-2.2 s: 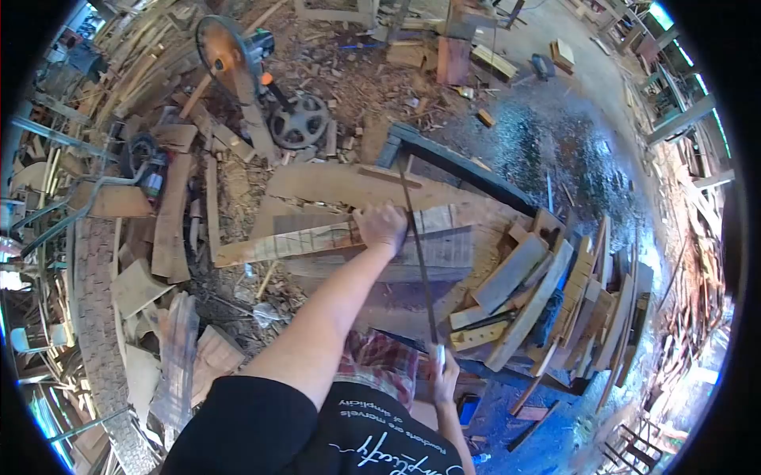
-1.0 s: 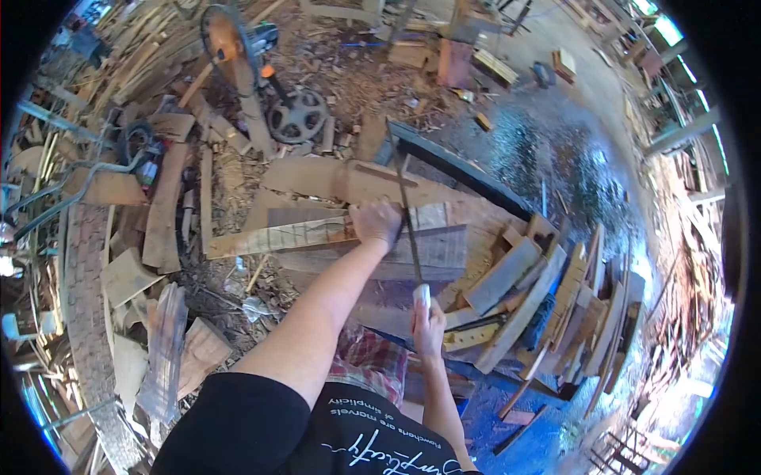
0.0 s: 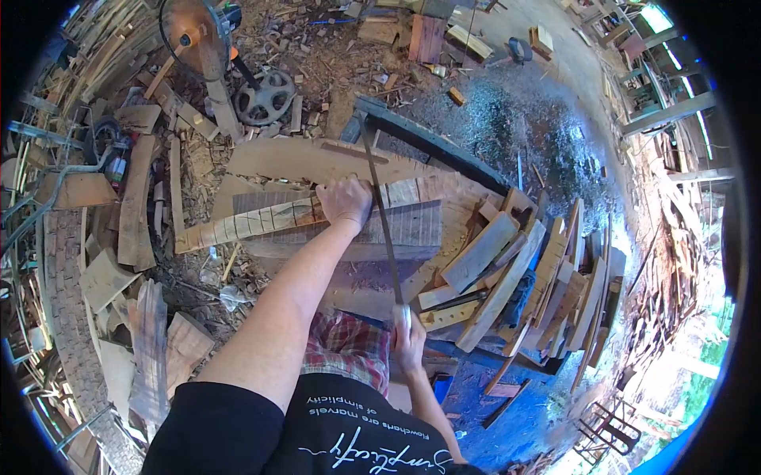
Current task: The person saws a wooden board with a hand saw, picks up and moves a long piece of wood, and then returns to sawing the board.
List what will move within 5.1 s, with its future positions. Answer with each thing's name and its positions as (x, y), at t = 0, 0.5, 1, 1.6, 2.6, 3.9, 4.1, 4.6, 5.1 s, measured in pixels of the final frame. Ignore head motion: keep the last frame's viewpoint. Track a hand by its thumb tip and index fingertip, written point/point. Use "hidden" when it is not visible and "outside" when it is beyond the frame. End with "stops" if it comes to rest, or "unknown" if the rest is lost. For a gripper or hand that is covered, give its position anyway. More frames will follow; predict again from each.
hand saw with white and black handle: (386, 232) (389, 245) (390, 244) (380, 204) (375, 184) (378, 194) (384, 221) (387, 238) (389, 243)
right hand: (401, 315)/(395, 320) (401, 324)/(398, 320) (408, 323)/(401, 325) (403, 284)/(395, 294) (396, 266)/(389, 280) (398, 279)/(392, 290) (403, 302)/(396, 306) (405, 315)/(399, 317) (404, 318)/(399, 321)

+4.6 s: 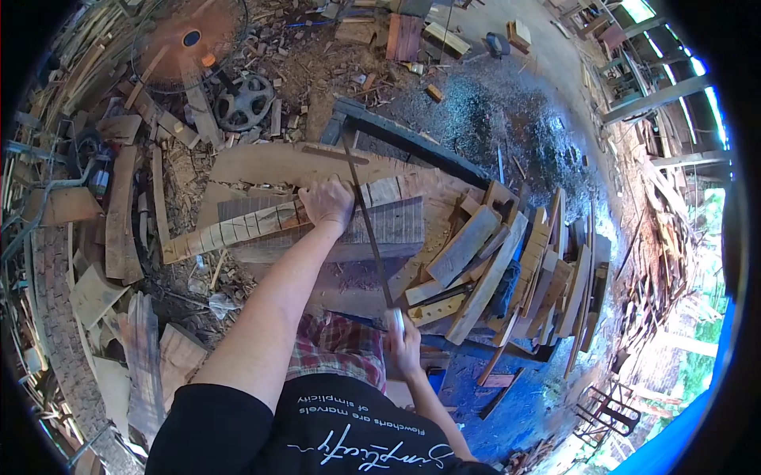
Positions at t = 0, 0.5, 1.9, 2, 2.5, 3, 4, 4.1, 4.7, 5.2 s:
hand saw with white and black handle: (371, 237) (373, 242) (366, 213) (358, 189) (357, 184) (356, 185) (397, 225) (393, 229) (392, 219) (391, 233)
left hand: (341, 182)/(336, 186) (341, 182)/(336, 187) (340, 183)/(335, 187) (341, 184)/(335, 186) (341, 183)/(335, 187) (340, 180)/(335, 185) (368, 187)/(362, 192) (367, 187)/(361, 193) (364, 188)/(358, 194) (360, 184)/(356, 190)
right hand: (393, 311)/(387, 315) (392, 314)/(387, 318) (389, 289)/(385, 299) (382, 264)/(378, 278) (377, 256)/(376, 271) (375, 254)/(373, 267) (417, 309)/(410, 317) (410, 311)/(406, 315) (403, 295)/(403, 302) (407, 323)/(410, 327)

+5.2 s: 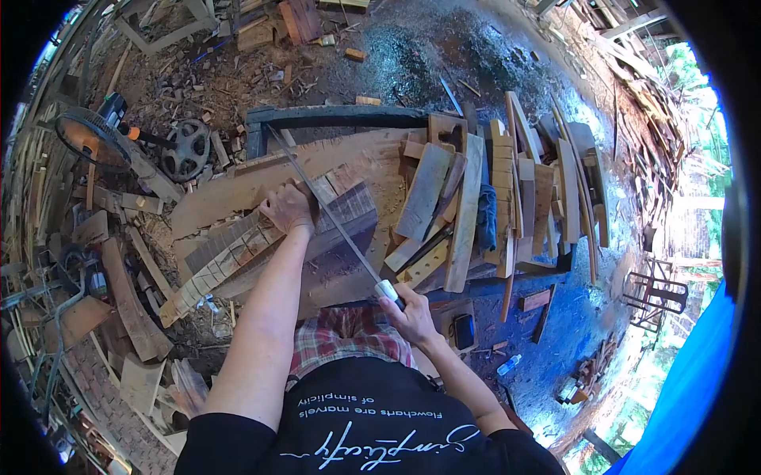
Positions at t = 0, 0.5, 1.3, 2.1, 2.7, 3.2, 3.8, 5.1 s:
hand saw with white and black handle: (332, 217) (333, 215) (329, 208) (315, 190) (337, 217) (341, 226) (333, 214) (323, 202)
right hand: (381, 298)/(392, 298) (376, 279)/(385, 282) (368, 269)/(377, 271) (353, 251)/(364, 254) (384, 282)/(387, 279) (386, 295)/(391, 295) (378, 286)/(387, 286) (357, 268)/(365, 270)

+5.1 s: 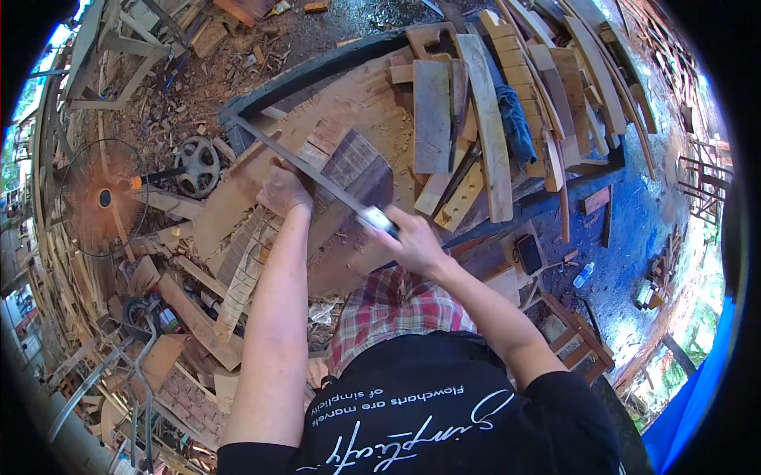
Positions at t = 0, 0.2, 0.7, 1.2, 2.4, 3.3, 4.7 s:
hand saw with white and black handle: (312, 173) (327, 182) (305, 168) (299, 164) (331, 188) (332, 184) (335, 183)
right hand: (374, 233)/(388, 228) (388, 244)/(399, 237) (367, 229)/(382, 223) (359, 219)/(372, 214) (402, 254)/(415, 250) (404, 244)/(416, 238) (407, 240)/(416, 238)

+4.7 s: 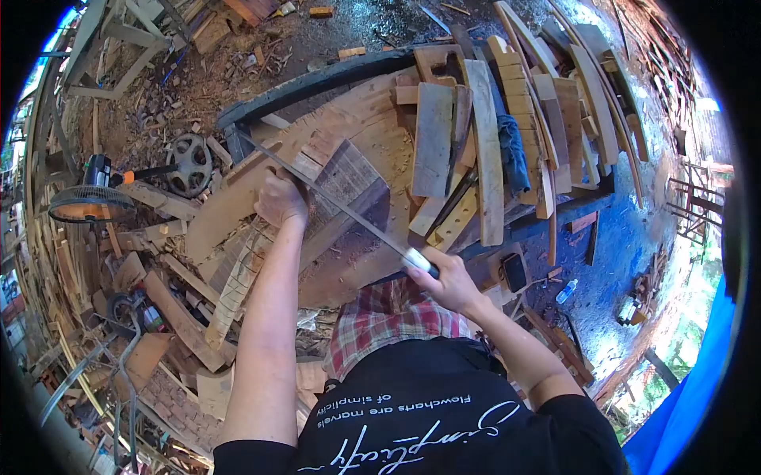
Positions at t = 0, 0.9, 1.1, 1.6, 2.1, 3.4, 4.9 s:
hand saw with white and black handle: (338, 204) (317, 193) (284, 171) (307, 185) (311, 187) (291, 174) (322, 195)
right hand: (405, 265)/(412, 261) (378, 256)/(400, 247) (345, 227)/(367, 223) (376, 252)/(393, 242) (370, 248)/(391, 242) (340, 222)/(366, 218) (386, 258)/(404, 249)

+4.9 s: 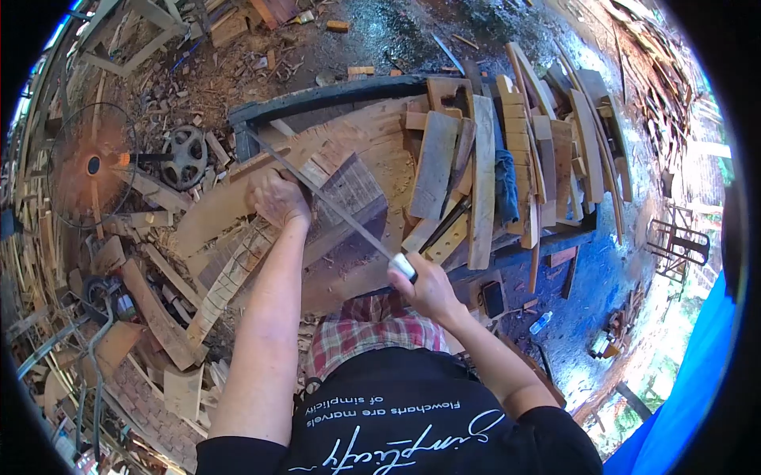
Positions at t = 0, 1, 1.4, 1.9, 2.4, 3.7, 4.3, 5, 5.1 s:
hand saw with white and black handle: (329, 203) (315, 188) (329, 199) (310, 185) (318, 199) (354, 225) (322, 197) (338, 208) (339, 202)
left hand: (283, 171)/(281, 179) (282, 171)/(278, 181) (282, 170)/(278, 179) (290, 177)/(286, 186) (295, 183)/(291, 190) (297, 180)/(291, 184) (298, 180)/(296, 183) (296, 183)/(291, 179) (298, 182)/(292, 178)
right hand: (385, 269)/(400, 263) (366, 255)/(380, 243) (381, 261)/(393, 256) (350, 249)/(369, 244) (353, 244)/(364, 242) (404, 287)/(416, 292) (367, 247)/(376, 259) (387, 254)/(390, 257) (383, 249)/(390, 253)

